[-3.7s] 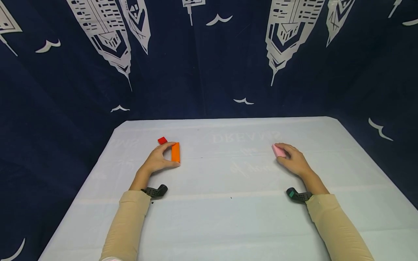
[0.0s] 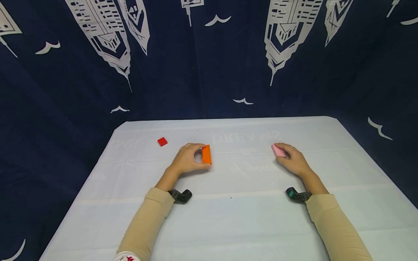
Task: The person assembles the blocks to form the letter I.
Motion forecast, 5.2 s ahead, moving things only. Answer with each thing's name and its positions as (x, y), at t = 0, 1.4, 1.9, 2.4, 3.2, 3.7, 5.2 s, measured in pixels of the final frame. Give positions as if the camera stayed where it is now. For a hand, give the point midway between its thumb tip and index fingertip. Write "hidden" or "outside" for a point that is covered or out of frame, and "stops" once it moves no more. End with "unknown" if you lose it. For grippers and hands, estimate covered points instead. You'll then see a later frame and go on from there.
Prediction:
orange rectangular block: (206, 154) (220, 161) (222, 165) stops
pink rectangular block: (278, 151) (278, 151) (278, 151) (278, 151) (278, 154) (276, 152) (245, 157)
left hand: (213, 156) (227, 163) (229, 166) (229, 167) (227, 162) stops
right hand: (282, 150) (282, 151) (282, 151) (282, 151) (283, 154) (282, 154) (249, 158)

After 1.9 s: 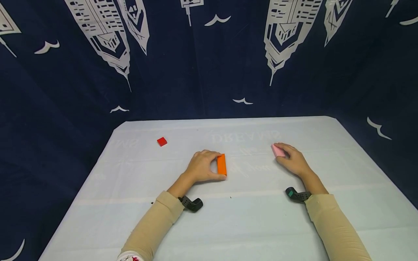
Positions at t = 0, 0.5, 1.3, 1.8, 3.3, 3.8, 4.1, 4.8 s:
pink rectangular block: (278, 151) (278, 151) (277, 153) (276, 152) (244, 157) (238, 163) (234, 168) (227, 179)
right hand: (281, 150) (281, 151) (282, 154) (281, 153) (249, 158) (243, 165) (239, 169) (232, 181)

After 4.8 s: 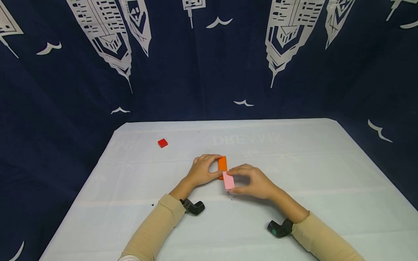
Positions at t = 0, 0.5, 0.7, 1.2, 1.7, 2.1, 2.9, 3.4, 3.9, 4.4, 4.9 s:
pink rectangular block: (229, 181) (224, 187) (223, 189) (224, 192) (224, 193) (224, 191) stops
right hand: (233, 183) (229, 188) (228, 190) (228, 194) (228, 196) (229, 194) (229, 191) (229, 189) (228, 179) stops

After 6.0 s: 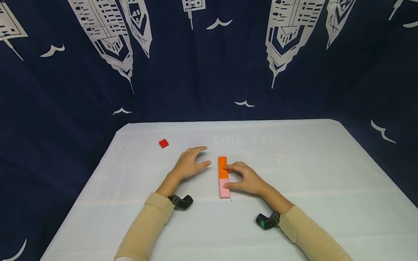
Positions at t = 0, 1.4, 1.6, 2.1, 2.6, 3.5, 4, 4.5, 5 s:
small red square block: (163, 144) (163, 144) (164, 143) (164, 144) (165, 144) (180, 140) (187, 140) (193, 139) (202, 141)
left hand: (213, 155) (168, 143) (167, 143) (167, 144) (168, 144) (183, 140) (190, 140) (197, 139) (206, 141)

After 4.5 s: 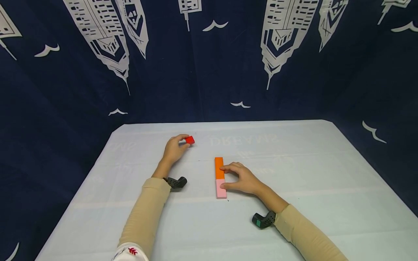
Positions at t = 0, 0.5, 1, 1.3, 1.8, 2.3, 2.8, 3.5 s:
small red square block: (189, 140) (198, 141) (206, 144) (209, 145) (214, 149) (217, 150) stops
left hand: (194, 140) (202, 142) (209, 143) (212, 145) (217, 148) (220, 149) stops

